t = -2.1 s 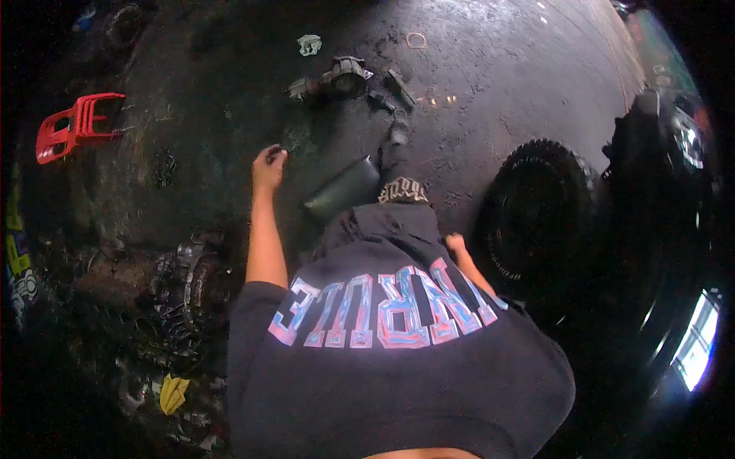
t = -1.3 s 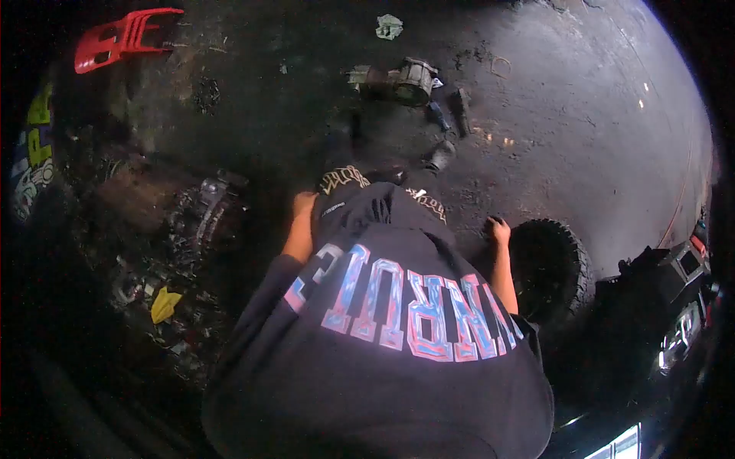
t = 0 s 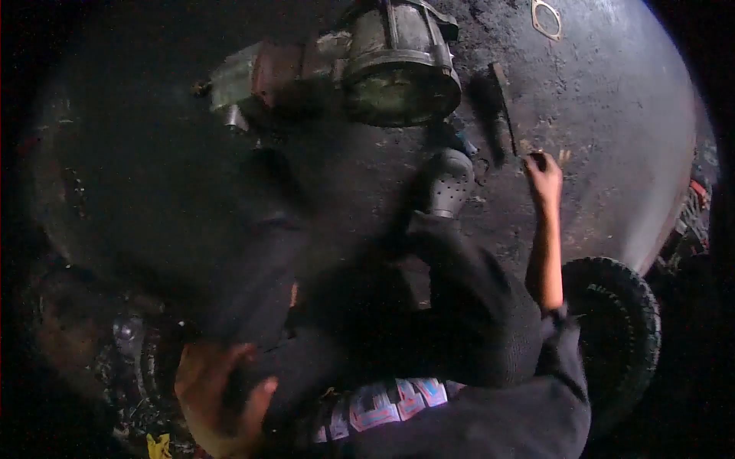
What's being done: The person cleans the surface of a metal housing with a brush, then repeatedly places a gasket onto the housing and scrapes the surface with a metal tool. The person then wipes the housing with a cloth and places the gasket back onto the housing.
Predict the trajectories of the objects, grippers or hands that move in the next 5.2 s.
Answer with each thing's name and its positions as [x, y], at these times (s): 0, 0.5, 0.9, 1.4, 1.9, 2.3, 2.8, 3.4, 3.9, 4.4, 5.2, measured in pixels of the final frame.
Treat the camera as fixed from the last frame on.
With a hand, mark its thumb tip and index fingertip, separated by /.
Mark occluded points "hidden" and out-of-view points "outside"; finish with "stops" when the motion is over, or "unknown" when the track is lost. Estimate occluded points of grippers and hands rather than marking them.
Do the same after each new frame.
ribbed metal housing with gear: [381, 67] [381, 67] [381, 67] [381, 67] [384, 82] [391, 98] [391, 95] [386, 96] stops
greenish metal flange gasket: hidden hidden hidden [484, 174] [498, 171] [492, 160] [480, 124] [468, 117] [443, 110] [448, 104] [443, 108]
left hand: [261, 377]/[236, 349] [222, 342]/[204, 306] [228, 323]/[206, 288] [302, 5]/outside [369, 51]/[335, 27] [378, 69]/[334, 34] [363, 66]/[331, 32] [355, 73]/[336, 42] [359, 73]/[339, 45] stops
right hand: [527, 154]/[532, 146] [489, 162]/[501, 155] [497, 162]/[501, 152] [494, 172]/[504, 158] [510, 164]/[506, 166] [507, 146]/[500, 149] [494, 107]/[488, 110] [470, 101]/[471, 96] [437, 84]/[443, 81] [436, 128]/[459, 75] [452, 117]/[445, 89]

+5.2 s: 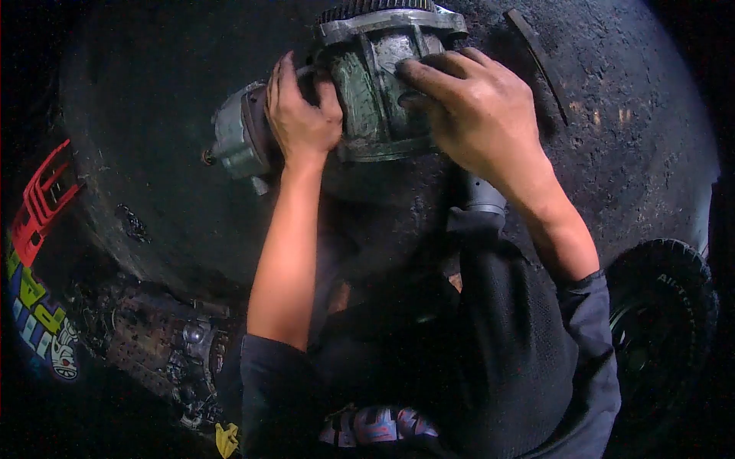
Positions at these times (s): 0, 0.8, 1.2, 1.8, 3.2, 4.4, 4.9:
ribbed metal housing with gear: [370, 92] [369, 92] [369, 89] [368, 92] [365, 93] [346, 118] [371, 93]
greenish metal flange gasket: [420, 92] [413, 93] [409, 93] [415, 86] [410, 88] hidden [449, 69]
left hand: [324, 73]/[291, 51] [323, 74]/[290, 50] [313, 77]/[285, 52] [319, 77]/[293, 55] [310, 83]/[291, 59] [306, 82]/[291, 59] [303, 84]/[288, 56]
right hand: [439, 100]/[414, 65] [406, 106]/[390, 71] [403, 96]/[392, 65] [418, 59]/[428, 58] [417, 80]/[418, 73] [371, 62]/[383, 52] [455, 39]/[457, 37]

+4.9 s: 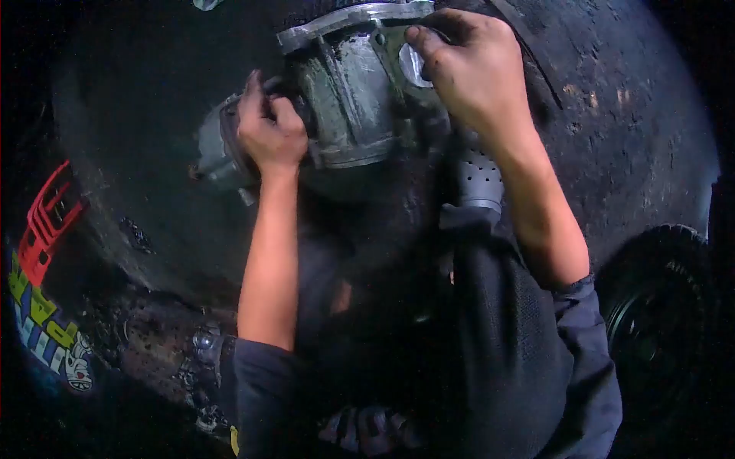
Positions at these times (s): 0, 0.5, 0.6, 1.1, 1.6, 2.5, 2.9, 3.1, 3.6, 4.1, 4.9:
greenish metal flange gasket: [413, 63] [404, 62] [401, 62] [382, 65] [395, 58] [391, 86] [385, 75] [390, 97] [399, 68] [383, 74] [495, 65]
right hand: [415, 29]/[420, 27] [408, 27]/[417, 21] [406, 29]/[412, 22] [378, 31]/[385, 27] [405, 17]/[408, 24] [404, 57]/[390, 48] [395, 58]/[399, 52] [389, 73]/[396, 65] [376, 42]/[373, 35] [382, 47]/[388, 36] [499, 37]/[497, 34]

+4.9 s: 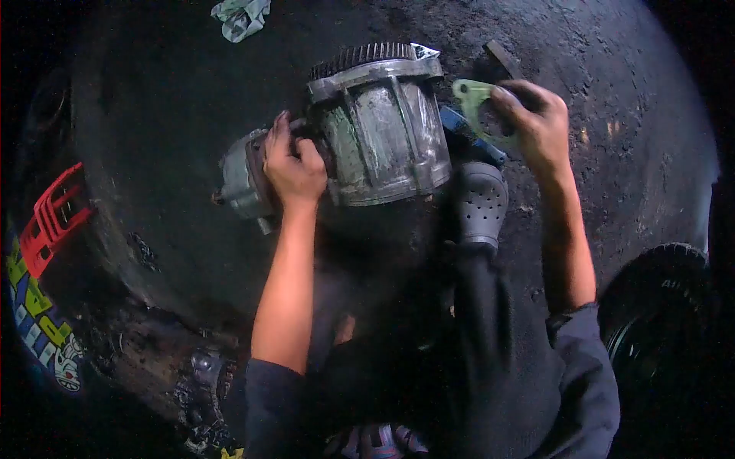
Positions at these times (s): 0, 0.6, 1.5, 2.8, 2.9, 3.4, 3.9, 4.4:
greenish metal flange gasket: [491, 115] [506, 134] [439, 163] [424, 127] [425, 134] [421, 128] hidden hidden
right hand: [495, 90]/[493, 87] [514, 118]/[512, 116] [446, 174]/[437, 142] [430, 137]/[414, 102] [431, 139]/[416, 102] [434, 136]/[416, 94] [409, 144]/[396, 105] [414, 147]/[396, 113]

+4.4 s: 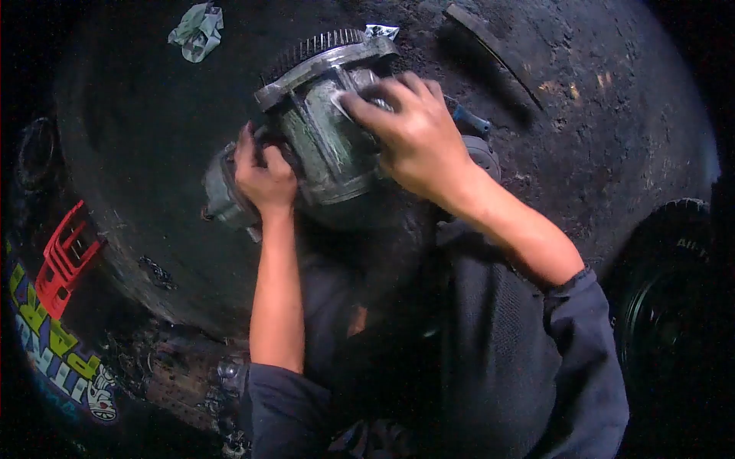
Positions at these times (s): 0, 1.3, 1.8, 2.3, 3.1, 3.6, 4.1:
greenish metal flange gasket: hidden [404, 140] [408, 118] [392, 119] [410, 147] [444, 134] [431, 137]
right hand: [376, 134]/[348, 103] [415, 151]/[395, 120] [419, 124]/[397, 95] [403, 125]/[376, 92] [421, 159]/[396, 127] [455, 126]/[447, 101] [441, 142]/[439, 132]

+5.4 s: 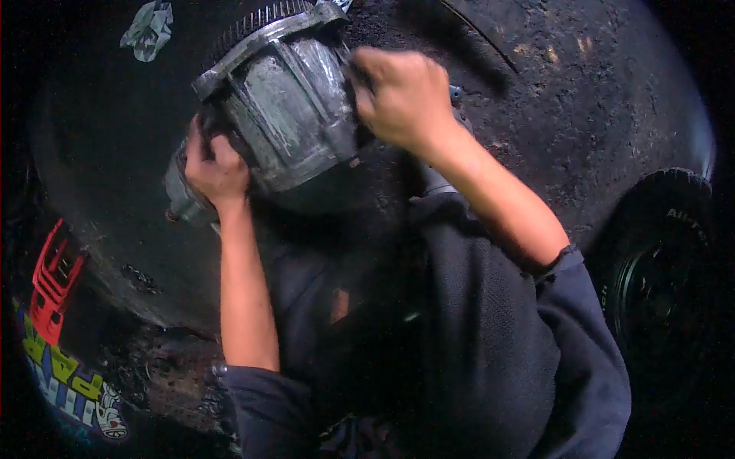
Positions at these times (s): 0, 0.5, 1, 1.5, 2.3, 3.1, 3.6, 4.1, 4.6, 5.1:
greenish metal flange gasket: [356, 77] [362, 89] [394, 68] [381, 83] [396, 122] [366, 83] [354, 53] [373, 82] [366, 50] [387, 66]
right hand: [357, 70]/[355, 59] [368, 98]/[358, 81] [391, 37]/[387, 40] [377, 102]/[361, 69] [409, 138]/[383, 98] [376, 95]/[363, 77] [355, 61]/[341, 33] [392, 92]/[368, 60] [373, 61]/[367, 41] [364, 26]/[382, 33]

